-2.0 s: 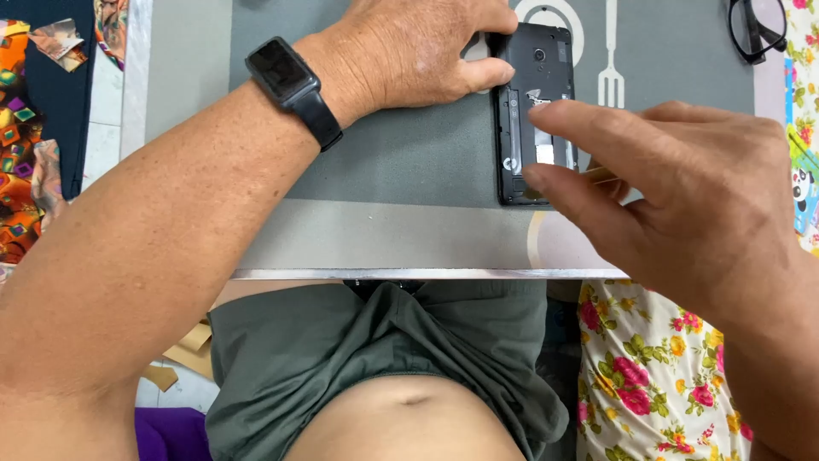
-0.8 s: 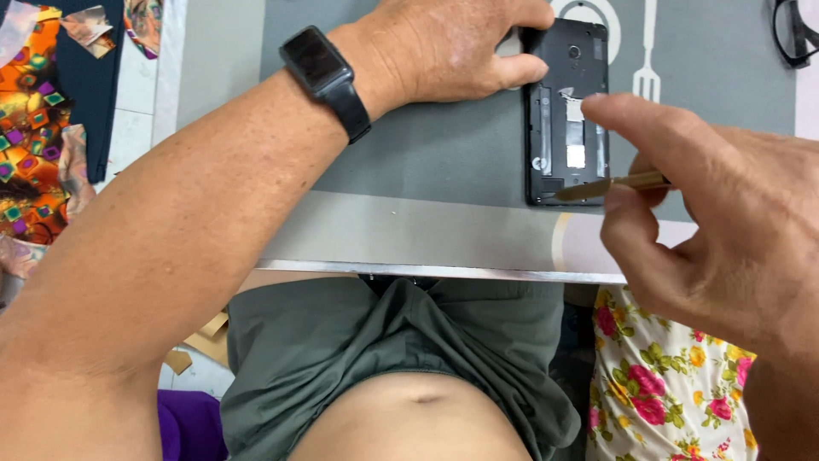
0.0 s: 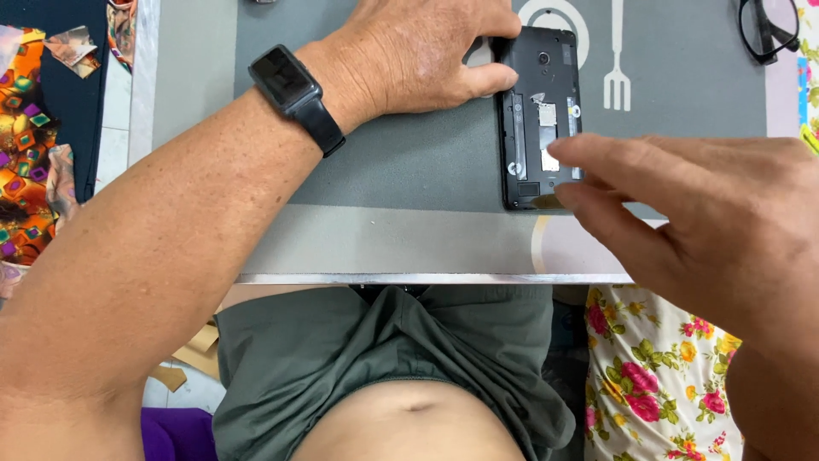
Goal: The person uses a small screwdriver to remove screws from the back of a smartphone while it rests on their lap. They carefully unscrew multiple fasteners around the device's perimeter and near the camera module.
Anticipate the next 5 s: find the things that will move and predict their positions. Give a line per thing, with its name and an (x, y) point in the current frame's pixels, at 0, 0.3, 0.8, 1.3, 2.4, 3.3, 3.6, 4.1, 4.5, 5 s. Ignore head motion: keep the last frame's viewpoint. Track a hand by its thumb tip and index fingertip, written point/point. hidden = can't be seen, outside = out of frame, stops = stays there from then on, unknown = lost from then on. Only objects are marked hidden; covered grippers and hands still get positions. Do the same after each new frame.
small gold screwdriver: (550, 201) (540, 203) (537, 202) (583, 192) (610, 183) (588, 191) (556, 197) (620, 187) (575, 195) (599, 186)
right hand: (570, 177)/(566, 152) (553, 180)/(557, 156) (553, 196)/(537, 156) (548, 190)/(534, 134) (572, 163)/(554, 134) (605, 178)/(558, 123) (580, 192)/(548, 145) (564, 158)/(561, 134) (589, 203)/(533, 156) (556, 188)/(546, 139)

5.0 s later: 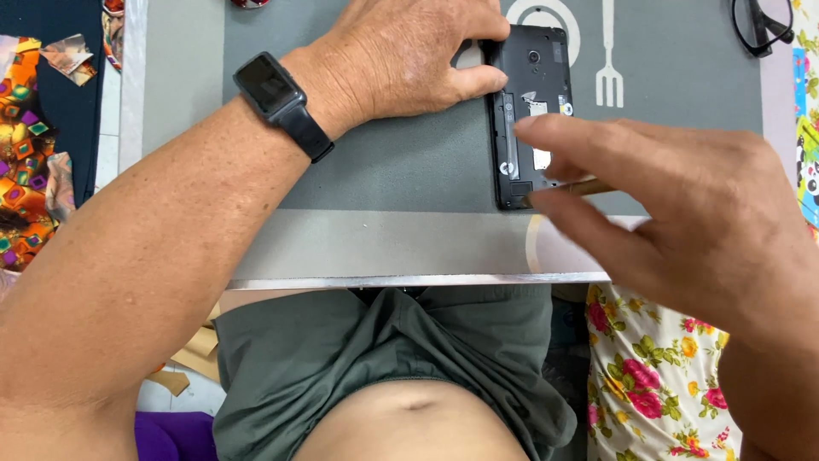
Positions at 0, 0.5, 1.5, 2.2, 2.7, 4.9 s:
small gold screwdriver: (586, 187) (577, 191) (601, 186) (585, 190) (600, 184) (678, 80)
left hand: (501, 76)/(485, 47) (500, 74)/(483, 52) (499, 77)/(490, 47) (501, 75)/(496, 42) (501, 76)/(492, 45) outside
right hand: (544, 190)/(531, 141) (570, 185)/(526, 128) (541, 172)/(537, 138) (544, 176)/(525, 152) (543, 176)/(541, 140) (643, 87)/outside

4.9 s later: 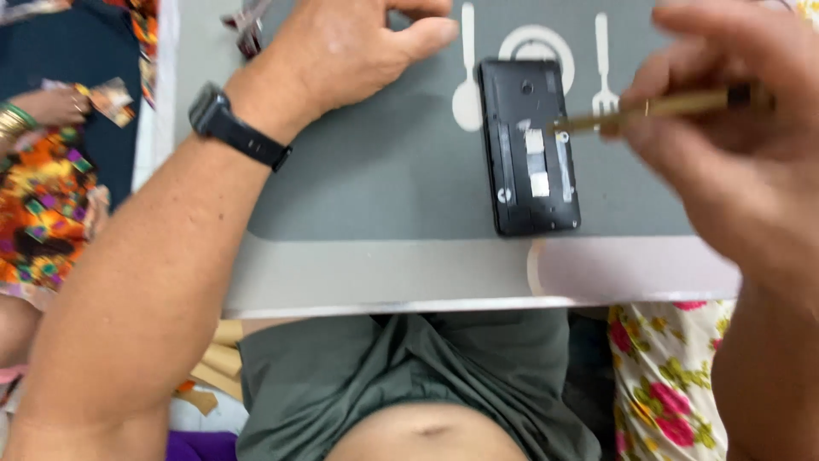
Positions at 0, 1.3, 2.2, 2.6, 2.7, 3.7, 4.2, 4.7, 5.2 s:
small gold screwdriver: (659, 109) outside outside outside outside hidden hidden (668, 354) (727, 206)
tiny black screw: hidden (482, 21) hidden hidden hidden hidden hidden (473, 38) (473, 38)
left hand: (433, 16)/(390, 30) (463, 23)/(473, 34) (444, 17)/(476, 26) (451, 23)/(478, 30) (449, 26)/(480, 30) (424, 26)/(465, 37) (425, 13)/(464, 12) (434, 25)/(475, 31) (424, 34)/(460, 33)
right hand: (626, 115)/(657, 18) outside outside outside outside unknown

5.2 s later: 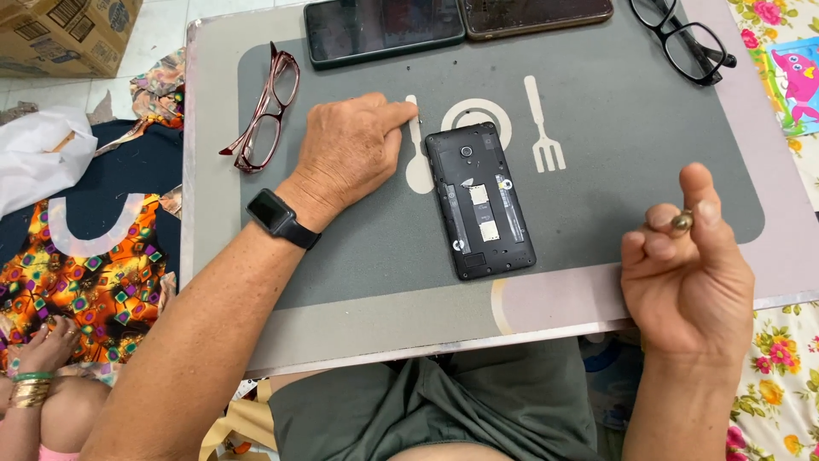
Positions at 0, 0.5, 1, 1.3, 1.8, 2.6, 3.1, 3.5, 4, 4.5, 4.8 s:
small gold screwdriver: (681, 223) (710, 217) (700, 203) (734, 208) (644, 250) (565, 269) (537, 242) (512, 251) (477, 264) (499, 249) (513, 240)
left hand: (382, 124)/(412, 116) (384, 126)/(419, 124) (382, 128)/(413, 133) (382, 125)/(412, 129) (380, 150)/(395, 153) (481, 214)/(465, 170) (482, 229)/(462, 181) (478, 229)/(454, 188) stops
right hand: (701, 203)/(690, 173) (726, 198)/(713, 163) (722, 191)/(708, 153) (746, 187)/(713, 167) (650, 235)/(702, 178) (555, 241)/(589, 214) (503, 231)/(500, 231) (499, 249)/(476, 234) (491, 276)/(467, 246) (494, 261)/(434, 238) (483, 248)/(468, 215)

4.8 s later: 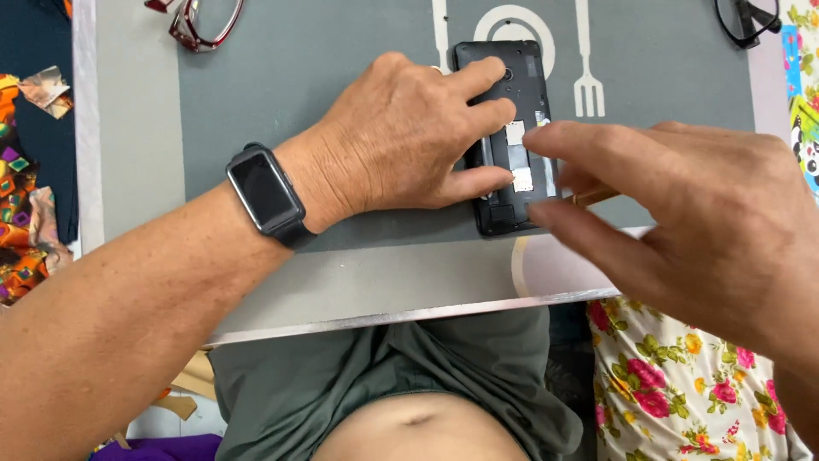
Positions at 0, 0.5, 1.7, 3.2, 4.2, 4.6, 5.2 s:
small gold screwdriver: (591, 195) (574, 207) (599, 202) (540, 226) (548, 230) (584, 216) (594, 215)
right hand: (541, 200)/(535, 155) (549, 205)/(519, 152) (527, 204)/(542, 153) (546, 199)/(523, 170) (571, 228)/(520, 188) (559, 214)/(522, 169) (582, 203)/(547, 175)

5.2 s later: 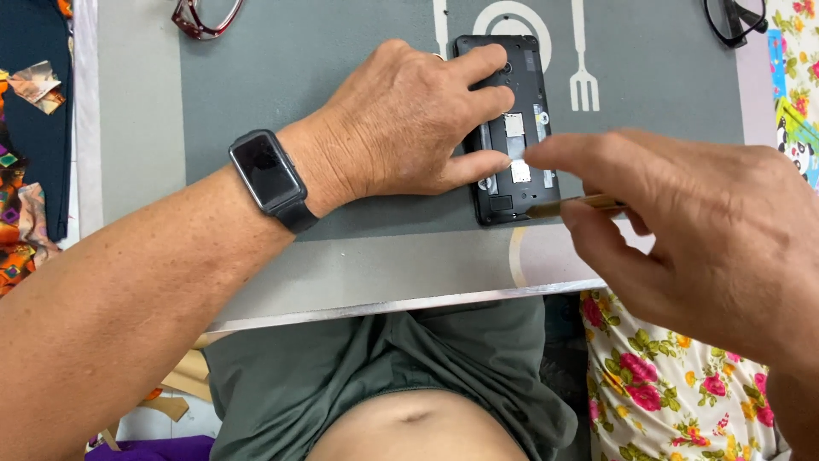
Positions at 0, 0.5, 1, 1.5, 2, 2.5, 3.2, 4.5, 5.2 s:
small gold screwdriver: (591, 202) (541, 212) (543, 207) (543, 210) (598, 198) (545, 210) (551, 211) (592, 200) (576, 203)
right hand: (579, 190)/(546, 163) (564, 185)/(564, 190) (588, 193)/(541, 176) (574, 193)/(538, 168) (574, 182)/(544, 150) (565, 189)/(531, 168) (570, 215)/(515, 165) (543, 188)/(544, 149) (549, 191)/(533, 148)

